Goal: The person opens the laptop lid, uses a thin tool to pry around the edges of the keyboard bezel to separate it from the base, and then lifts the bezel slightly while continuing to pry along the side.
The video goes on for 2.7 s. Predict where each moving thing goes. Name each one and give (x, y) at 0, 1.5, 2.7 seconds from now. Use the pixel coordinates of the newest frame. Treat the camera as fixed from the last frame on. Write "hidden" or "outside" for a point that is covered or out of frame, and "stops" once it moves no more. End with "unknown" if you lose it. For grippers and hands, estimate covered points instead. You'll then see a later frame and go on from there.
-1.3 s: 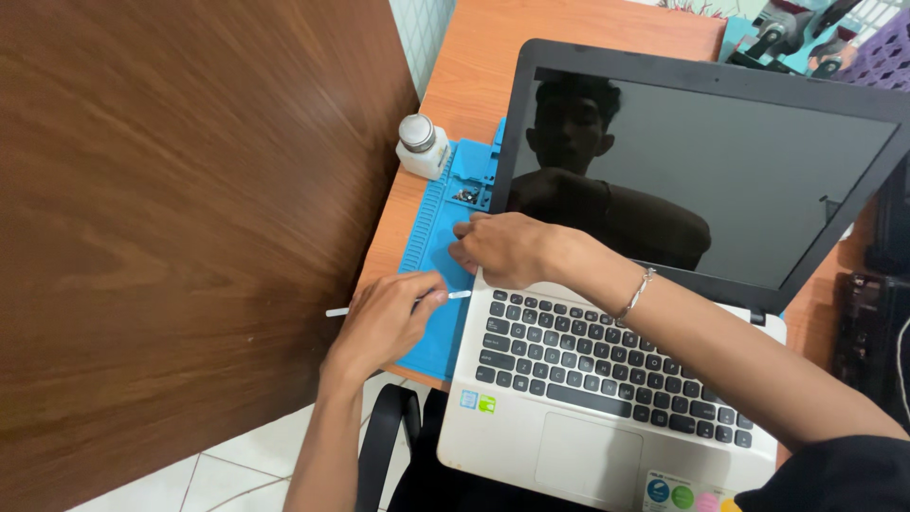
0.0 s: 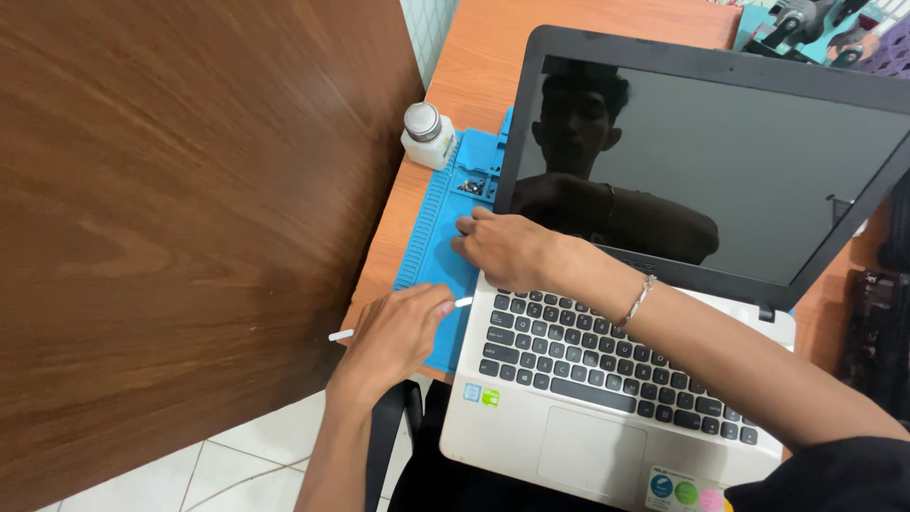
thin white pry tool: (401, 319) (398, 334) (405, 296)

